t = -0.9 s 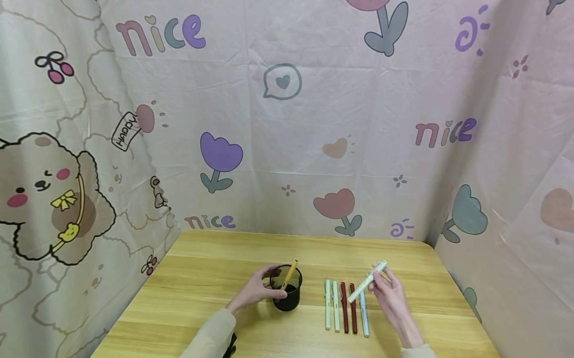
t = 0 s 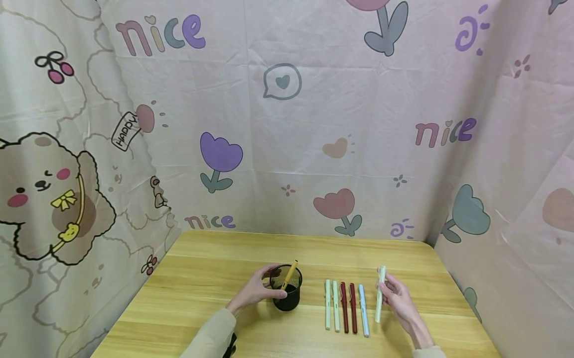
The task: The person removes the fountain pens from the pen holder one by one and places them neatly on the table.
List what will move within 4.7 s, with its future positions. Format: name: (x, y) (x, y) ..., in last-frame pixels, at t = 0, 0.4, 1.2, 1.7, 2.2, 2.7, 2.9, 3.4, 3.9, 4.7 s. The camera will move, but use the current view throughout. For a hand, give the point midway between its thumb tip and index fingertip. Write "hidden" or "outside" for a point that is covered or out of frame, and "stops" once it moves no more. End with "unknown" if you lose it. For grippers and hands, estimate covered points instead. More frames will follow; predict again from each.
pale green fountain pen: (380, 294) (381, 298) (380, 305) (376, 307) stops
right hand: (375, 279) (375, 284) (372, 298) (369, 301) stops

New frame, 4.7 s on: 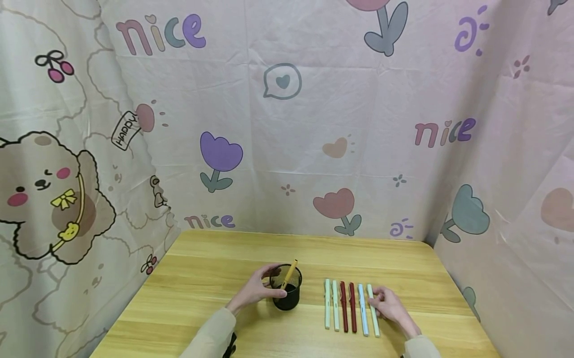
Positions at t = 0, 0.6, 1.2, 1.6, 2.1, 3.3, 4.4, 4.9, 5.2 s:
yellow fountain pen: (290, 274) (290, 274) (290, 274) (290, 274) (289, 275) (297, 274) (310, 271) (319, 271) (326, 272)
right hand: (367, 301) (367, 300) (330, 278) (298, 269) (288, 269) (298, 268) (315, 263) (321, 263) (331, 263)

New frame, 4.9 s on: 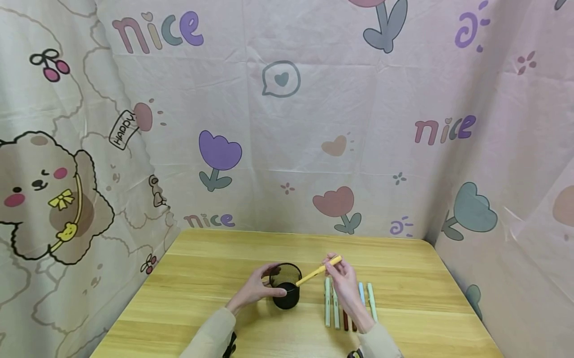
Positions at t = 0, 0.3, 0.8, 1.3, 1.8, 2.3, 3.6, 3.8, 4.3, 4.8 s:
yellow fountain pen: (318, 271) (326, 271) (347, 274) (368, 287) (380, 292) (383, 302) (384, 308) (384, 308) (384, 309) hidden
right hand: (321, 262) (331, 262) (352, 263) (368, 274) (381, 278) (378, 283) (378, 296) stops

